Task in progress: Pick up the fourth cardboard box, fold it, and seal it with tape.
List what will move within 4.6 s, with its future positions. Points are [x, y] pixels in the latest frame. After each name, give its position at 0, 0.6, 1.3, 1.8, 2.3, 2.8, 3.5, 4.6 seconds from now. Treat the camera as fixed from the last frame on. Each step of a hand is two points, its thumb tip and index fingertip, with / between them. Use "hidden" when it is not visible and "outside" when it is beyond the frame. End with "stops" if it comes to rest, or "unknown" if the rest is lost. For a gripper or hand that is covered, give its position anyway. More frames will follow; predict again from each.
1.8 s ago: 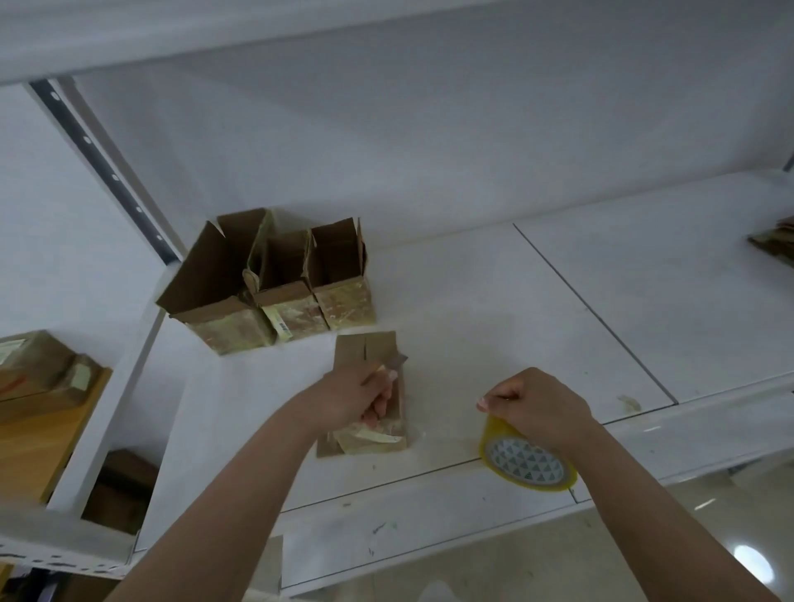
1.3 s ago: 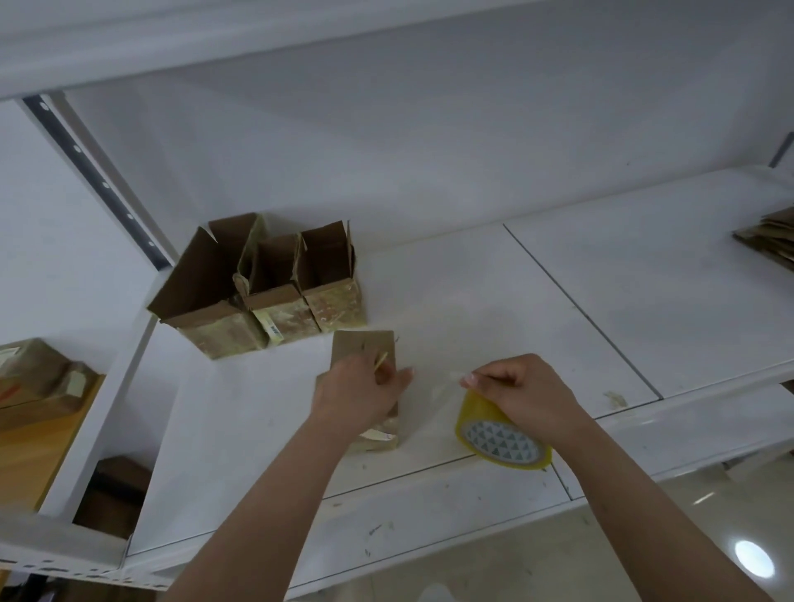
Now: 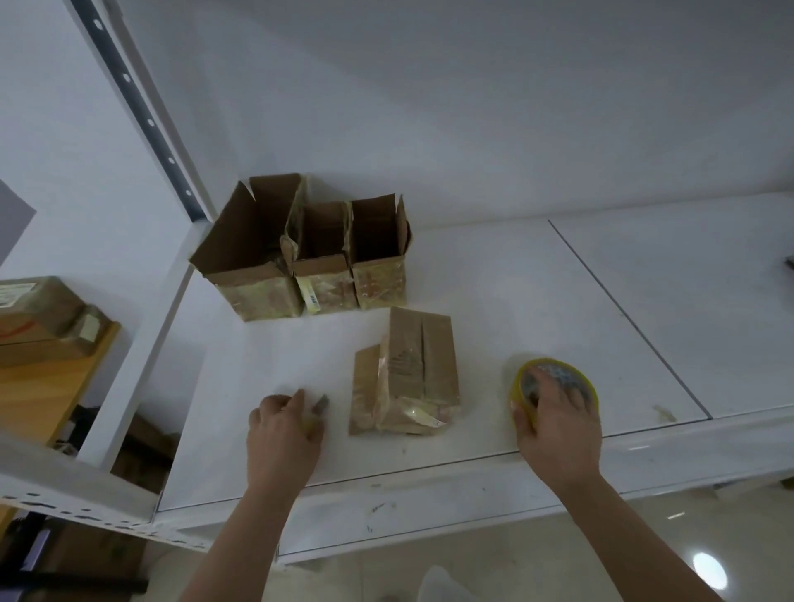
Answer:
small brown cardboard box: [412, 372] [404, 371] [402, 373] [424, 386] [429, 388] [427, 385] [426, 384] [447, 393]
yellow utility knife: [311, 416] hidden hidden [294, 436] stops
left hand: [318, 414]/[304, 390] [400, 395]/[395, 369] [371, 375]/[388, 361] [394, 335]/[416, 321] [402, 345]/[416, 343] [398, 343]/[409, 341] [413, 363]/[421, 349] [395, 400]/[465, 336]
right hand: [516, 404]/[536, 380] [416, 393]/[419, 376] [422, 396]/[425, 375] [441, 362]/[441, 346] [454, 360]/[477, 337] [473, 361]/[460, 330] [452, 365]/[443, 344] [480, 344]/[473, 337]

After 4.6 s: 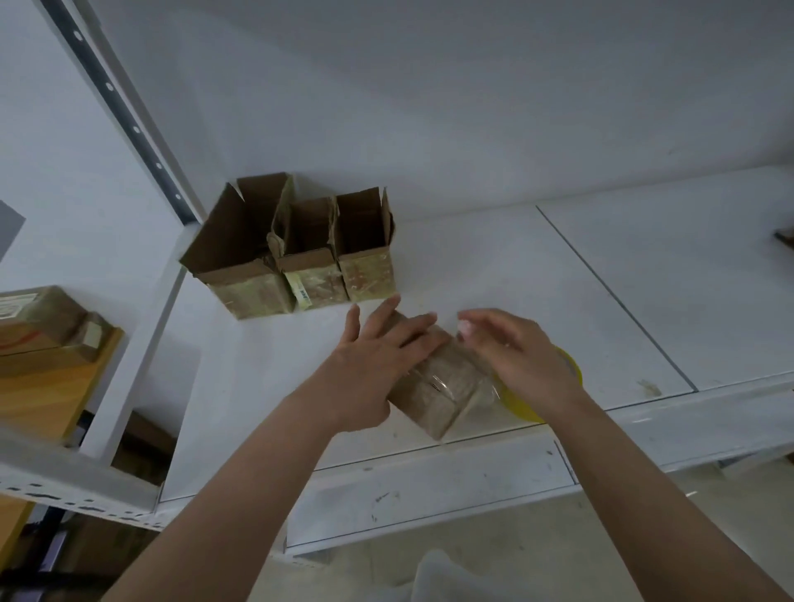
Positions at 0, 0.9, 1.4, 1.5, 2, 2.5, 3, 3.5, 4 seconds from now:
small brown cardboard box: [432, 376] [394, 365] [392, 364] [391, 364] [388, 362] [409, 358] [412, 346] [404, 356] [393, 365]
left hand: [381, 385]/[444, 320] [345, 349]/[371, 339] [387, 405]/[384, 360] [386, 405]/[383, 360] [344, 343]/[367, 320] [391, 333]/[399, 324] [375, 310]/[393, 306] [397, 360]/[399, 343] [389, 397]/[393, 378]
right hand: [459, 327]/[453, 321] [422, 367]/[416, 351] [395, 399]/[414, 350] [394, 406]/[411, 348] [412, 374]/[408, 323] [419, 361]/[420, 319] [441, 316]/[427, 283] [423, 367]/[422, 324] [410, 403]/[407, 363]

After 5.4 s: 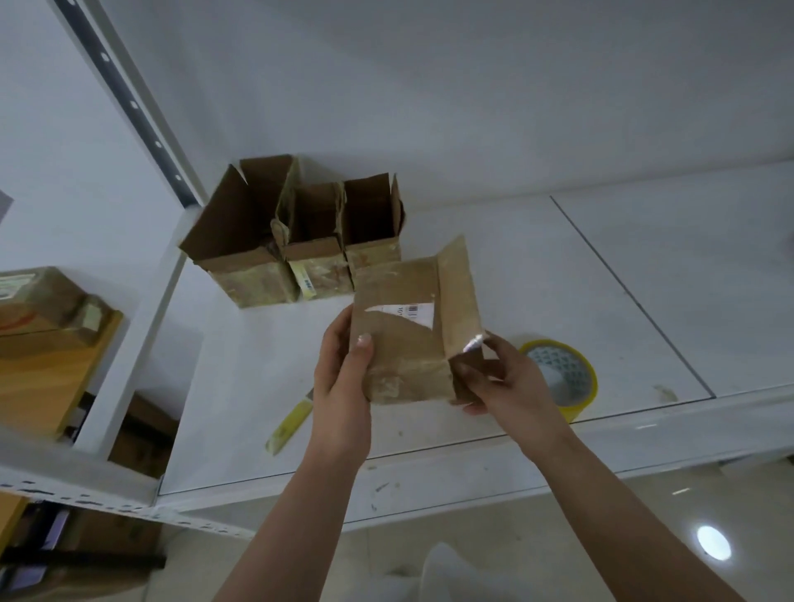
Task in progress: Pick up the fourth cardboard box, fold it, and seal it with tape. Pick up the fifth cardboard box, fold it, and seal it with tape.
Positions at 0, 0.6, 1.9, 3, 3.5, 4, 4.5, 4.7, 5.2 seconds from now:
small brown cardboard box: [413, 329] [426, 346] [413, 336] [472, 275] [473, 239] [435, 226] stops
worn open cardboard box: [373, 221] [373, 221] [373, 221] [391, 213] [381, 228] [377, 233] stops
left hand: [368, 339]/[366, 308] [359, 350]/[387, 306] [412, 390]/[402, 386] [391, 238]/[386, 211] [371, 238]/[367, 231] [361, 242]/[366, 234] [416, 240]/[423, 221] [489, 253]/[500, 232] outside
right hand: [458, 365]/[464, 338] [480, 367]/[460, 332] [428, 323]/[436, 272] [474, 304]/[467, 297] [475, 263]/[472, 256] [429, 261]/[429, 237] [481, 265]/[480, 237] [558, 275]/[563, 244] outside

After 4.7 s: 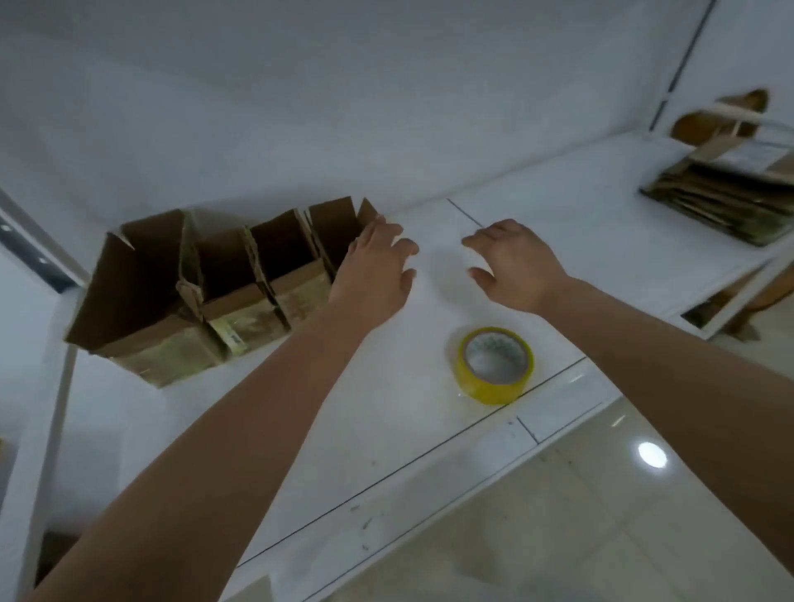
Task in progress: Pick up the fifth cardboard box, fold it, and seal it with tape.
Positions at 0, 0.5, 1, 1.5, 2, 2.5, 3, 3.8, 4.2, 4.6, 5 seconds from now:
cardboard box with white shipping label: [751, 158] [751, 158] [751, 158] [751, 158] [757, 163] [737, 175] [760, 146] [714, 190] [629, 272] [521, 284] [417, 297]
left hand: [409, 263]/[413, 242] [704, 256]/[701, 235] outside outside/[784, 182] [768, 146]/[737, 144] [753, 168]/[703, 164] [782, 134]/[745, 121] [709, 186]/[682, 184] [627, 280]/[591, 279] [500, 294]/[463, 300] [382, 307]/[351, 313]
right hand: [472, 268]/[469, 240] [753, 269]/[747, 237] outside outside outside/[789, 131] [772, 146]/[764, 139] [791, 110]/[786, 110] [754, 138]/[746, 134] [666, 212]/[649, 199] [551, 225]/[544, 216] [451, 233]/[448, 228]

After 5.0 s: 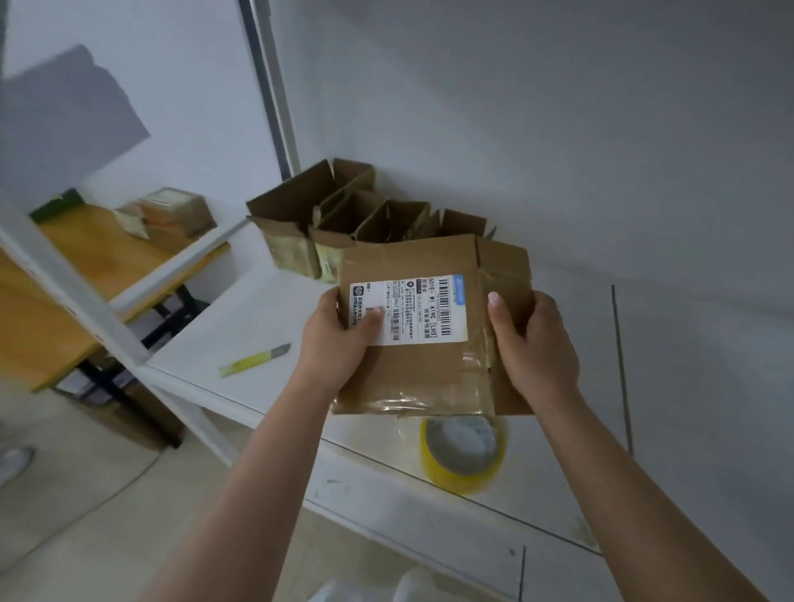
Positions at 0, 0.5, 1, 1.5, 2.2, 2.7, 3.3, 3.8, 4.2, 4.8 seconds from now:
cardboard box with white shipping label: [432, 326] [332, 304] [328, 328] [333, 337] [325, 339] [339, 348] [336, 346] [274, 331] stops
yellow tape roll: [463, 449] [463, 449] [463, 449] [463, 449] [463, 449] [449, 447] [480, 385] [324, 283] [312, 270] [318, 290]
left hand: [379, 304]/[359, 293] [270, 249]/[280, 257] [272, 260]/[308, 267] [298, 292]/[304, 266] [278, 256]/[297, 252] [336, 311]/[365, 279] [342, 301]/[368, 276] [251, 233]/[316, 228] [288, 240]/[312, 233] [270, 246]/[294, 250]
right hand: [496, 292]/[523, 294] [376, 299]/[412, 291] [404, 301]/[373, 290] [380, 312]/[383, 295] [371, 324]/[375, 314] [418, 388]/[435, 389] [435, 382]/[450, 370] [285, 272]/[295, 281] [284, 259]/[293, 257] [252, 224]/[316, 276]

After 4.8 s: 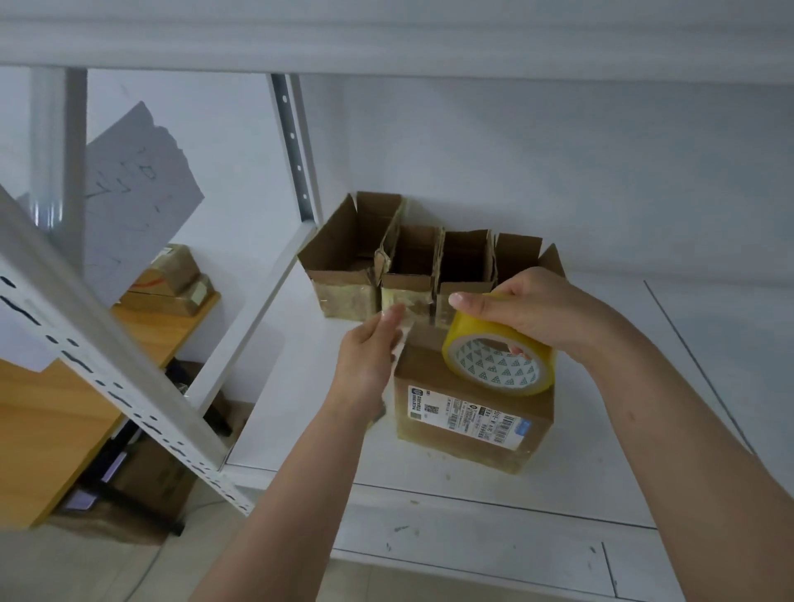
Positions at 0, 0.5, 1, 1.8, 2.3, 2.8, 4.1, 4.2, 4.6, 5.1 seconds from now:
cardboard box with white shipping label: [470, 403] [473, 404] [474, 403] [484, 397] [488, 403] [495, 404] stops
yellow tape roll: [499, 351] [476, 340] [476, 338] [636, 379] [598, 433] [602, 433] [650, 451] [657, 455] [653, 473] [663, 485]
yellow utility knife: [384, 417] [384, 417] [384, 417] [384, 417] [384, 417] [378, 417] [603, 386] [599, 387] [598, 388] hidden
left hand: [392, 306]/[407, 304] [399, 342]/[421, 361] [397, 369]/[415, 358] [450, 319]/[466, 314] [453, 331]/[461, 305] [362, 412]/[358, 415] [578, 372]/[554, 396] [574, 372]/[555, 394] [564, 366]/[541, 371] [559, 370]/[535, 344]
right hand: [450, 296]/[484, 335] [471, 281]/[466, 325] [471, 280]/[470, 325] [564, 313]/[586, 345] [552, 367]/[569, 402] [554, 366]/[575, 399] [600, 391]/[588, 392] [601, 385]/[590, 390] [608, 387]/[599, 396] [627, 402]/[617, 408]

